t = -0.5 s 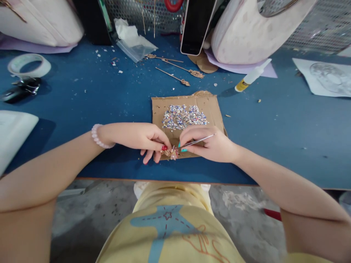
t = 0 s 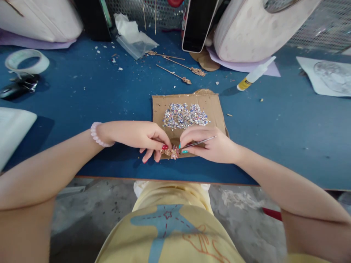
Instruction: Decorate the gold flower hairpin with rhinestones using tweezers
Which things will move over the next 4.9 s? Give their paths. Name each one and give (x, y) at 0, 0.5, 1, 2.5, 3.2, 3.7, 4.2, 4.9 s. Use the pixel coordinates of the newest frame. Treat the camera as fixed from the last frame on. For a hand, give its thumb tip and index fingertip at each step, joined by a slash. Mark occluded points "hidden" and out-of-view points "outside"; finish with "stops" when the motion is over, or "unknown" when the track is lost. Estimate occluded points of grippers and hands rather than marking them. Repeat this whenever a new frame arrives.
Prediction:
metal tweezers: (197, 142) (198, 145) (198, 146) (198, 144) (200, 144) (205, 123) (201, 123) (198, 123)
right hand: (181, 148)/(182, 151) (182, 148)/(181, 153) (181, 150)/(180, 155) (181, 148)/(180, 153) (182, 148)/(181, 152) (190, 127)/(186, 128) (189, 129)/(188, 128) (188, 126)/(186, 127)

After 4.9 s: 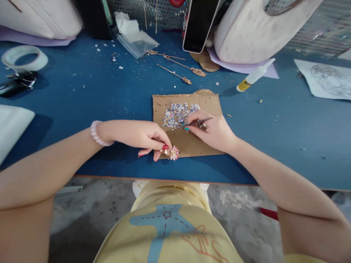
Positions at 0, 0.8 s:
metal tweezers: (198, 123) (205, 130)
right hand: (188, 126)/(186, 127) (186, 136)/(186, 137)

